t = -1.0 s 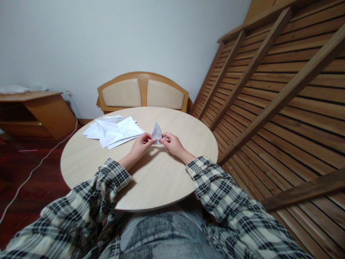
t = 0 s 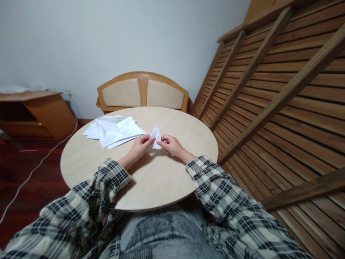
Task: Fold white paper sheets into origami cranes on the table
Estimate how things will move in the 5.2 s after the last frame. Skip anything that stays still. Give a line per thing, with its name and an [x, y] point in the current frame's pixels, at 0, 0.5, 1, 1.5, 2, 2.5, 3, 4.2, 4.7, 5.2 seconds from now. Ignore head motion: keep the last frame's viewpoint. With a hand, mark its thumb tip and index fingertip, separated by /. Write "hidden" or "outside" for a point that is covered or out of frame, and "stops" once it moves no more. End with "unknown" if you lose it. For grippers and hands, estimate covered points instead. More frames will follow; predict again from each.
left hand: [155, 139]/[151, 145] [158, 142]/[154, 148] [157, 140]/[154, 148] [160, 145]/[157, 151] [158, 143]/[155, 148] [158, 143]/[155, 148] [156, 144]/[156, 146] [158, 144]/[157, 147] [157, 143]/[158, 145] [156, 143]/[157, 142]
right hand: [157, 142]/[162, 145] [157, 139]/[160, 146] [158, 136]/[160, 146] [160, 136]/[161, 136] [160, 139]/[159, 128] [161, 138]/[160, 133] [160, 140]/[159, 135] [160, 141]/[156, 140] [159, 141]/[155, 141] [162, 141]/[156, 138]

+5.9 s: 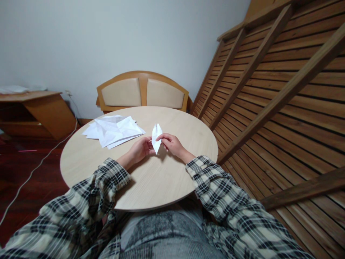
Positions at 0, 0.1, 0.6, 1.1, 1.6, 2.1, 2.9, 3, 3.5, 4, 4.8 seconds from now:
right hand: [162, 141]/[157, 141] [162, 141]/[157, 142] [163, 143]/[158, 145] [159, 137]/[161, 144] [157, 138]/[160, 145] [157, 140]/[158, 144] [155, 142]/[156, 145] [156, 141]/[157, 145] [155, 142]/[157, 145] [155, 141]/[155, 144] [159, 139]/[161, 139]

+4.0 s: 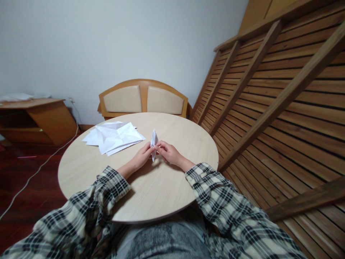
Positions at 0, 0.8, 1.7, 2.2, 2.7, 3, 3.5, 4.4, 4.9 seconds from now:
right hand: [155, 148]/[155, 151] [158, 146]/[161, 145] [159, 147]/[160, 142] [162, 148]/[160, 145] [161, 148]/[157, 146] [161, 148]/[156, 147] [162, 148]/[157, 149] [158, 145]/[161, 150] [159, 145]/[163, 150]

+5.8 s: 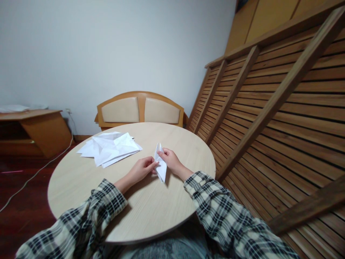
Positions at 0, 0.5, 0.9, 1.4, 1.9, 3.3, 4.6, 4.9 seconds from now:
white origami paper crane: [160, 163] [160, 169] [160, 170] [160, 170] [160, 170] [160, 169] [161, 165] [161, 166]
left hand: [159, 162]/[156, 167] [151, 156]/[152, 153] [151, 158]/[152, 153] [152, 159]/[151, 155] [154, 158]/[151, 157] [151, 157]/[152, 155] [149, 155]/[149, 157] [149, 156]/[149, 157]
right hand: [156, 152]/[158, 156] [151, 159]/[153, 163] [151, 160]/[151, 164] [150, 160]/[151, 164] [151, 160]/[153, 164] [151, 160]/[153, 163] [153, 155]/[155, 158] [154, 154]/[156, 158]

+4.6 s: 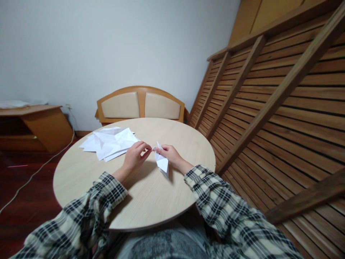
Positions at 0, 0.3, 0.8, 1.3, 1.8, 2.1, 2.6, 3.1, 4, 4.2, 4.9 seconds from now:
white origami paper crane: [162, 159] [162, 160] [162, 160] [161, 161] [162, 163] [163, 163] [157, 159] [156, 159] [153, 160] [154, 158] [155, 157]
left hand: [149, 149]/[150, 151] [150, 150]/[150, 152] [153, 152]/[150, 154] [153, 151]/[153, 155] [154, 153]/[153, 158] [154, 154]/[153, 159] [150, 148]/[150, 152] [150, 146]/[149, 151] [148, 145]/[147, 150] [150, 146]/[149, 150] [152, 149]/[150, 154]
right hand: [154, 149]/[156, 153] [154, 149]/[157, 153] [155, 148]/[156, 152] [155, 151]/[156, 151] [155, 150]/[157, 153] [154, 150]/[158, 153] [153, 152]/[155, 152] [152, 155]/[155, 155] [151, 157]/[156, 159] [151, 154]/[157, 156] [154, 150]/[159, 155]

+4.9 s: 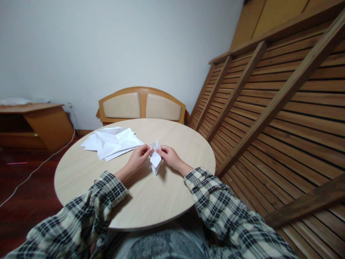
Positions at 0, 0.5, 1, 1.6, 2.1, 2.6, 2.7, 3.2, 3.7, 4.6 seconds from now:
white origami paper crane: [155, 158] [155, 155] [156, 150] [152, 147] [154, 148] [157, 153] stops
left hand: [153, 149]/[151, 154] [153, 149]/[150, 154] [152, 147]/[146, 154] [149, 147]/[148, 151] [150, 148]/[149, 153] [152, 157]/[151, 160] [153, 154]/[153, 159] [153, 149]/[151, 156] [152, 151]/[148, 158] [150, 151]/[147, 158]
right hand: [155, 150]/[159, 155] [158, 146]/[159, 153] [159, 146]/[162, 149] [162, 144]/[159, 147] [159, 144]/[158, 151] [158, 146]/[161, 154] [159, 145]/[161, 153] [163, 141]/[164, 150] [162, 143]/[163, 152] [161, 143]/[163, 152]

